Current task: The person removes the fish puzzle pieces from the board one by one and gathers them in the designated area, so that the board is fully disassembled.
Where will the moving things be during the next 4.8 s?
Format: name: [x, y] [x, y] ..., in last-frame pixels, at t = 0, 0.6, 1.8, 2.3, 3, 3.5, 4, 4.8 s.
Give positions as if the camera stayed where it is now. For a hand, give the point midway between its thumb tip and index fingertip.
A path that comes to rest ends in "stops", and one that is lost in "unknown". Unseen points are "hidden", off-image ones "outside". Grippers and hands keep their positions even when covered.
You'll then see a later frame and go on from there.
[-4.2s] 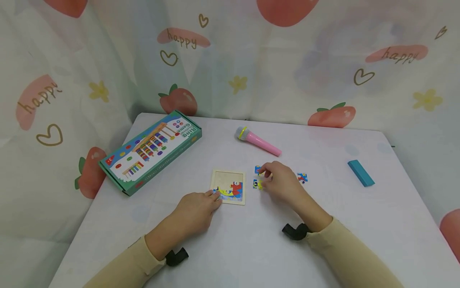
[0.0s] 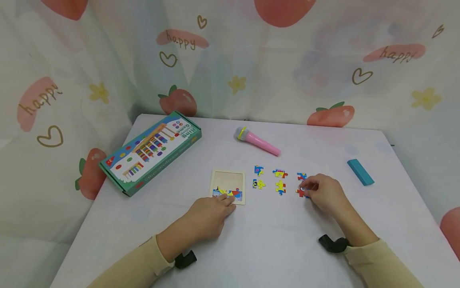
left hand: [239, 212] [239, 211] [223, 208] [223, 209] unknown
right hand: [309, 191] [307, 189] [231, 188] [227, 191] stops

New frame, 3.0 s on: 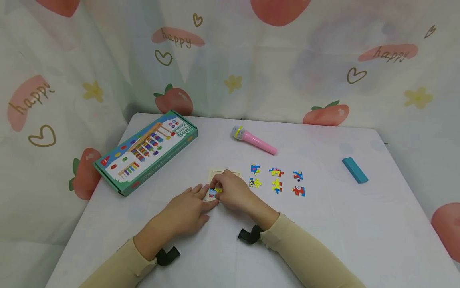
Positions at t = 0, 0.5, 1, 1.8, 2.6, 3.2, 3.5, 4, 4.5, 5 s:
light blue corner puzzle piece: [213, 192] [213, 192] [213, 192] [213, 191] [213, 191] [234, 185] [250, 194] [255, 201] [255, 200] hidden
right hand: [222, 192] [222, 192] [222, 191] [222, 190] [221, 188] [243, 182] [257, 189] [261, 195] [262, 195] [246, 187]

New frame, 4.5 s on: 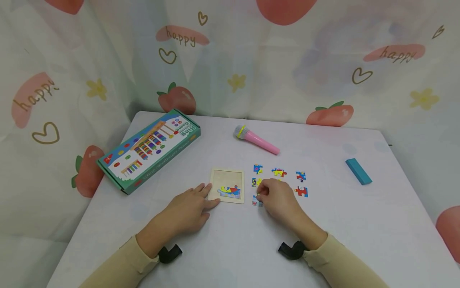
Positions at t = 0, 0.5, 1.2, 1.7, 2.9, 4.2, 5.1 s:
yellow and blue puzzle piece: [225, 191] [225, 191] [224, 192] [224, 192] [253, 194] [280, 205] [284, 205]
right hand: [265, 196] [249, 187] [232, 191] [231, 194] [260, 191] [287, 202] [252, 193]

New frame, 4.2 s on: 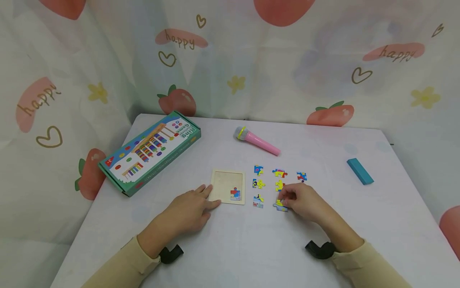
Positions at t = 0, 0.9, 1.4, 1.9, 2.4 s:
right hand: [288, 203] [252, 194] [240, 197] [241, 197] [245, 191]

